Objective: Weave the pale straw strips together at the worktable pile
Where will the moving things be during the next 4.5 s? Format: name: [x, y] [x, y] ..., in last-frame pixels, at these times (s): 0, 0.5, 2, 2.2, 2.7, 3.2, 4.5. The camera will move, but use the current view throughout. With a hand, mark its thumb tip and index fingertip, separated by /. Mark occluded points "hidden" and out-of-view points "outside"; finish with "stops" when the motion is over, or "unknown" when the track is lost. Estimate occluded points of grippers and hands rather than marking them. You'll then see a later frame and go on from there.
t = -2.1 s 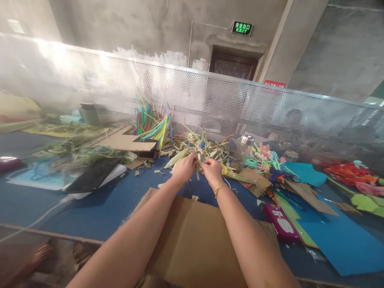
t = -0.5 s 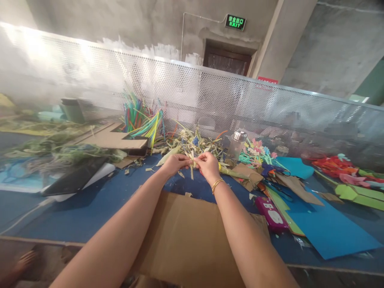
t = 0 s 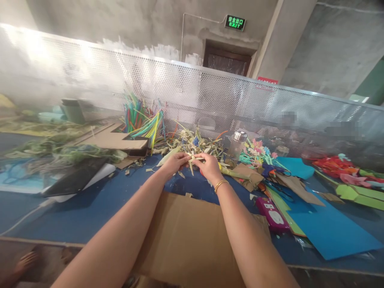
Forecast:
left hand: [193, 158]/[190, 161] [193, 158]/[193, 160] [196, 168]/[191, 160] [194, 159]/[193, 156] [193, 156]/[193, 158] [199, 168]/[199, 164] [201, 175]/[195, 178]
right hand: [193, 161]/[194, 159] [196, 159]/[196, 161] [196, 159]/[195, 159] [198, 156]/[199, 157] [194, 158]/[196, 158] [199, 154]/[199, 155] [195, 158]/[195, 161]

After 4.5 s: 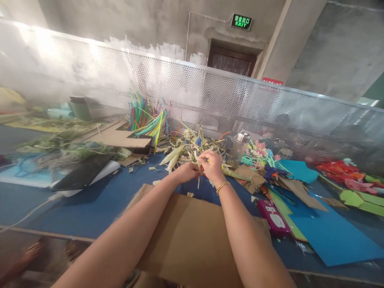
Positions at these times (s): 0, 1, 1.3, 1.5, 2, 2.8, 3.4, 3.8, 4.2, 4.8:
woven pale straw strips: [199, 162] [186, 156] [191, 157] [192, 157] [192, 160] [197, 163] [197, 157] [197, 161] [197, 164] [194, 161]
left hand: [202, 176]/[196, 179] [190, 154]/[191, 157] [194, 157]/[194, 158] [197, 159]/[195, 159] [193, 161]/[191, 164] [198, 166]/[194, 170] [193, 153]/[197, 151] [200, 161]/[200, 164] [199, 165]/[198, 170] [196, 159]/[192, 165]
right hand: [197, 159]/[197, 162] [183, 167]/[184, 175] [197, 156]/[198, 157] [194, 159]/[194, 161] [196, 164]/[194, 165] [200, 158]/[201, 163] [204, 155]/[206, 157] [206, 154]/[202, 159] [199, 159]/[200, 165] [198, 158]/[197, 164]

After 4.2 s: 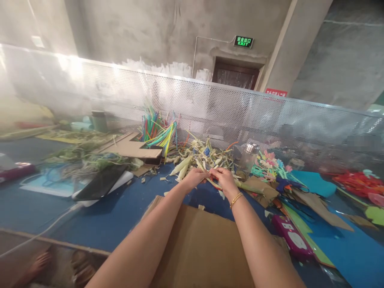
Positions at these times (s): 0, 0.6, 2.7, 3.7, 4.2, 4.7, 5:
left hand: [211, 175]/[210, 181] [207, 169]/[204, 175] [203, 169]/[201, 170] [211, 175]/[208, 172] [209, 177]/[208, 173] [207, 172]/[204, 166] [209, 171]/[208, 174]
right hand: [210, 169]/[211, 176] [210, 169]/[208, 174] [210, 170]/[209, 177] [204, 180]/[206, 180] [204, 180]/[206, 184] [212, 174]/[211, 179] [206, 174]/[206, 179]

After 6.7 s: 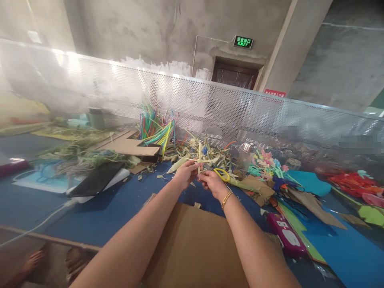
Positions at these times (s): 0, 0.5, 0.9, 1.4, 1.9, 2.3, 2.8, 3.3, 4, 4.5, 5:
woven pale straw strips: [199, 164] [198, 165] [202, 165] [206, 172] [200, 167] [200, 167] [203, 165] [201, 166] [201, 168] [200, 168] [198, 167]
left hand: [201, 164]/[199, 162] [199, 164]/[198, 160] [203, 166]/[203, 165] [211, 176]/[205, 181] [202, 172]/[202, 178] [201, 173]/[202, 176] [204, 167]/[203, 168] [202, 167]/[200, 167] [203, 169]/[200, 169] [204, 168]/[202, 167] unknown
right hand: [197, 175]/[199, 178] [193, 175]/[195, 182] [213, 161]/[212, 165] [210, 165]/[207, 170] [201, 167]/[200, 169] [201, 168]/[199, 170] [205, 170]/[206, 171] [204, 172]/[205, 177] [203, 172]/[204, 178] [209, 170]/[210, 169] [198, 174]/[198, 180]

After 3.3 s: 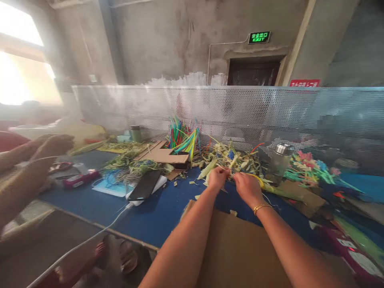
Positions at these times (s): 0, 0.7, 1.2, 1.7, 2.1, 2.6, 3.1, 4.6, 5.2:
woven pale straw strips: [230, 170] [231, 172] [230, 173] [227, 172] [227, 170] [225, 167] [223, 162] [230, 158] [222, 163]
right hand: [235, 177]/[235, 181] [234, 176]/[235, 182] [239, 174]/[241, 173] [228, 178]/[229, 184] [230, 179]/[230, 182] [228, 177]/[228, 184] [239, 169]/[238, 175] [248, 165]/[245, 164] [231, 174]/[229, 166]

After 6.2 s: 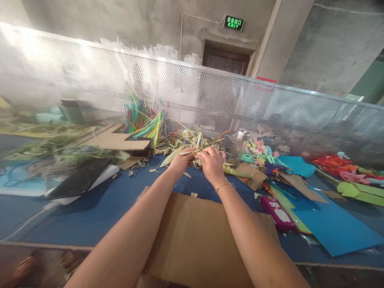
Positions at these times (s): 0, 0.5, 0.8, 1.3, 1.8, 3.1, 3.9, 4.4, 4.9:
left hand: [198, 153]/[197, 149] [196, 152]/[191, 148] [197, 152]/[191, 146] [196, 152]/[193, 146] [197, 157]/[195, 153] [194, 157]/[191, 154] [198, 159]/[198, 154] [199, 162]/[201, 155] [197, 154]/[196, 152]

